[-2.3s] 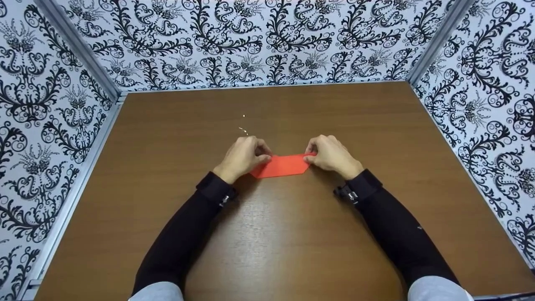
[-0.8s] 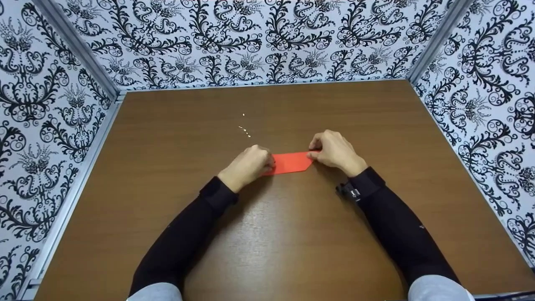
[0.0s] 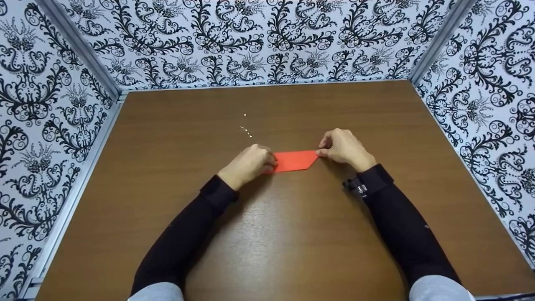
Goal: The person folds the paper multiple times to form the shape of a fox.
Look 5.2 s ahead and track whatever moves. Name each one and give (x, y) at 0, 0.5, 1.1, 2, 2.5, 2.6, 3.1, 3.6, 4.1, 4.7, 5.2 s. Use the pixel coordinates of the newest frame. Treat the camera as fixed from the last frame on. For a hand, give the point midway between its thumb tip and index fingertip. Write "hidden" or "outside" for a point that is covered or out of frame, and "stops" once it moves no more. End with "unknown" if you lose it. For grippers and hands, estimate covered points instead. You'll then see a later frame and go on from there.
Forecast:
right hand: (320, 153) (320, 153) (320, 155) (316, 154) (305, 164) (303, 166) (299, 173) (296, 178) (293, 181) (291, 184) (291, 186)

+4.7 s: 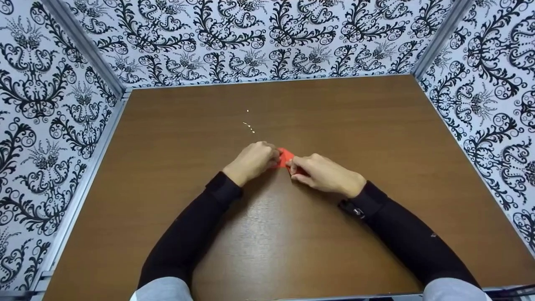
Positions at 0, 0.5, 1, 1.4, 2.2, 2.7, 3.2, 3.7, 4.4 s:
right hand: (294, 179) (294, 180) (294, 180) (293, 183) (298, 150) (291, 153) stops

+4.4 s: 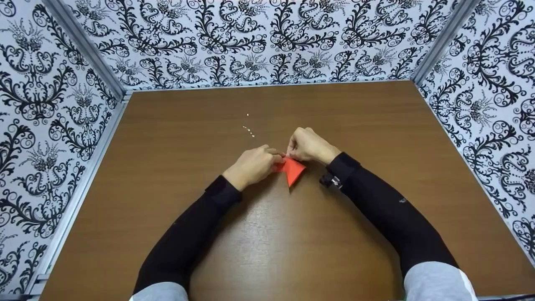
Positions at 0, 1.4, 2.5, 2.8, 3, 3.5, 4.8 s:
right hand: (292, 157) (298, 164) (307, 170) (309, 172) (310, 172) (310, 162) (294, 167)

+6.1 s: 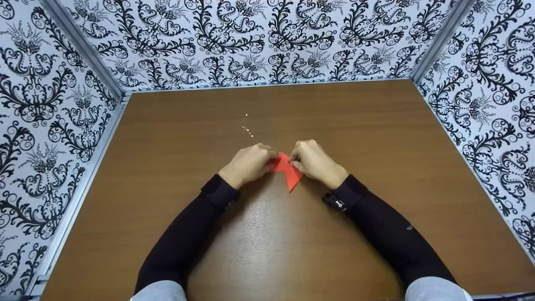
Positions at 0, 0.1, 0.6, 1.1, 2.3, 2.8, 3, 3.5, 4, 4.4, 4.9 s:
left hand: (278, 166) (274, 164) (256, 160) (254, 159) (254, 157) (256, 156) (259, 156) (267, 160) (273, 168) (278, 172) (282, 175)

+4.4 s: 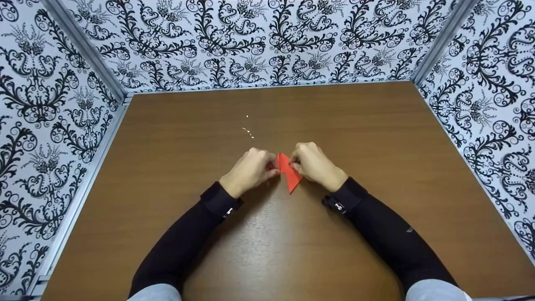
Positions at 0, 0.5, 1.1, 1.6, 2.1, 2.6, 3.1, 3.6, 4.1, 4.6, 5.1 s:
left hand: (279, 174) (283, 177) (283, 183) (282, 187) (283, 189) (284, 188) (285, 188) (285, 188) (284, 188) (282, 182) (278, 164)

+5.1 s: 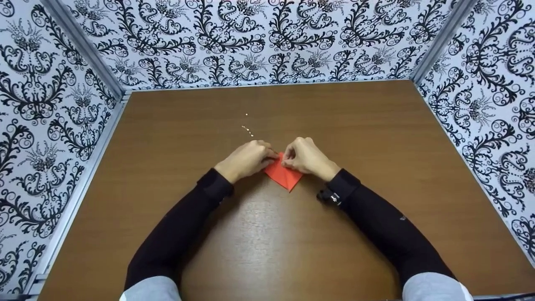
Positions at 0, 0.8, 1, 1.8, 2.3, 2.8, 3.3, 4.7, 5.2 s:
left hand: (278, 162) (280, 162) (279, 163) (271, 173) (266, 178) (260, 182) (261, 183) (273, 182) (286, 193)

